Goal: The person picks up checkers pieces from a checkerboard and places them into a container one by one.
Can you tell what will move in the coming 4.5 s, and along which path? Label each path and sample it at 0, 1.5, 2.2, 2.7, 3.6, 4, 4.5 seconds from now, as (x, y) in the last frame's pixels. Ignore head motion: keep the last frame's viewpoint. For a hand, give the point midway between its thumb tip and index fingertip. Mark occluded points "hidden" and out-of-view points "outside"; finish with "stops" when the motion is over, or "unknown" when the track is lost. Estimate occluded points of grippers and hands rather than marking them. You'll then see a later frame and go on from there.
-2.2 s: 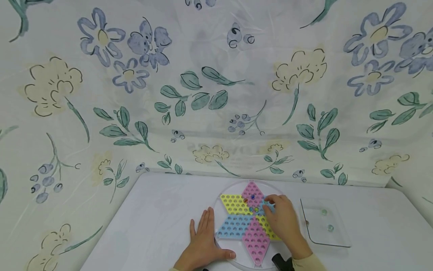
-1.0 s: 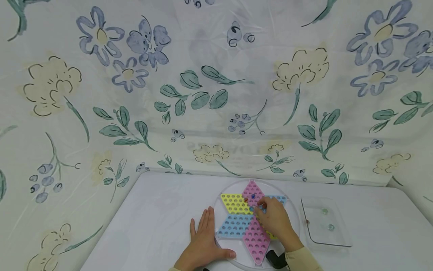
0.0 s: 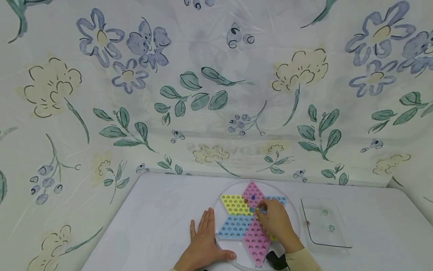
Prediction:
yellow-green glass marble: (257, 210) (273, 209) (283, 212) (292, 213) (306, 216) (308, 218) (309, 219)
right hand: (245, 208) (259, 209) (270, 211) (278, 211) (292, 215) (295, 215) (296, 218)

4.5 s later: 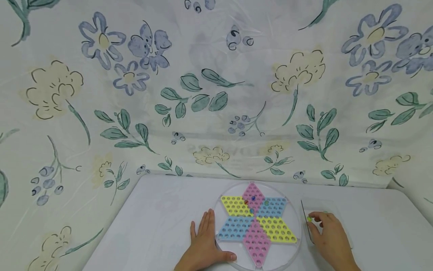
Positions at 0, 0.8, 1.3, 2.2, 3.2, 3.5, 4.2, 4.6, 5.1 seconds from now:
yellow-green glass marble: (309, 219) hidden hidden (329, 222) stops
right hand: (296, 218) (296, 216) (285, 211) (264, 204) (248, 203) (244, 204) (240, 205) (240, 207) (240, 209)

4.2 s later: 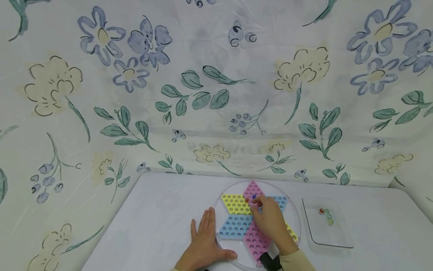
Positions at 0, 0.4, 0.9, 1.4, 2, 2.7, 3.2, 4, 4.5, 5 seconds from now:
light blue glass marble: (252, 208) (253, 208) (253, 209) (253, 209) (256, 209) (263, 208) (269, 210) (281, 212) (292, 213) (301, 215)
right hand: (241, 203) (240, 206) (241, 208) (241, 208) (244, 207) (250, 208) (255, 208) (268, 210) (279, 212) (289, 213)

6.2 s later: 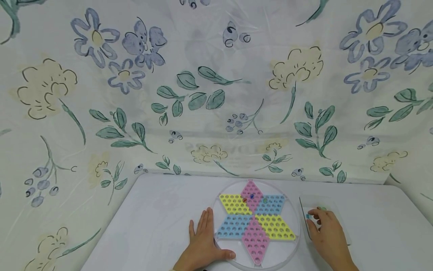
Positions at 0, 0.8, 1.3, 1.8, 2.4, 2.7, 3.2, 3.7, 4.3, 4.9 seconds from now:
light blue glass marble: (308, 217) hidden hidden (332, 228) stops
right hand: (296, 215) (295, 215) (283, 206) (261, 201) (256, 194) (255, 194) (254, 197) (254, 199) (254, 199) (258, 200)

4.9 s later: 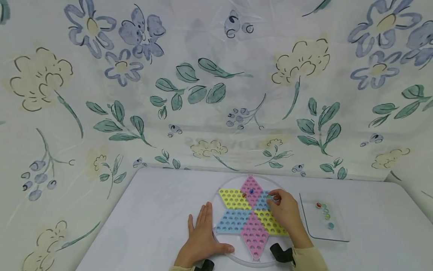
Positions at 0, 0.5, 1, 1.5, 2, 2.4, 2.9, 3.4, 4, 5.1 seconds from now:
pale green glass marble: (270, 197) (272, 197) (280, 195) (292, 192) (300, 194) (304, 195) (306, 197) hidden hidden hidden
right hand: (257, 196) (259, 196) (268, 193) (280, 191) (288, 192) (292, 193) (294, 195) (294, 196) (285, 193) (268, 191)

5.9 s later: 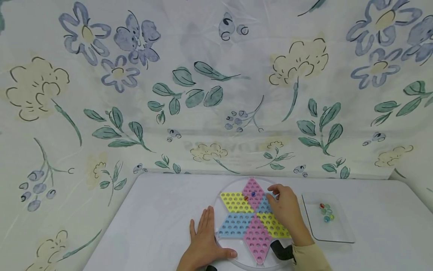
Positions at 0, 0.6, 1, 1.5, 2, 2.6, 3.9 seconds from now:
right hand: (256, 191) (248, 191) (242, 191) stops

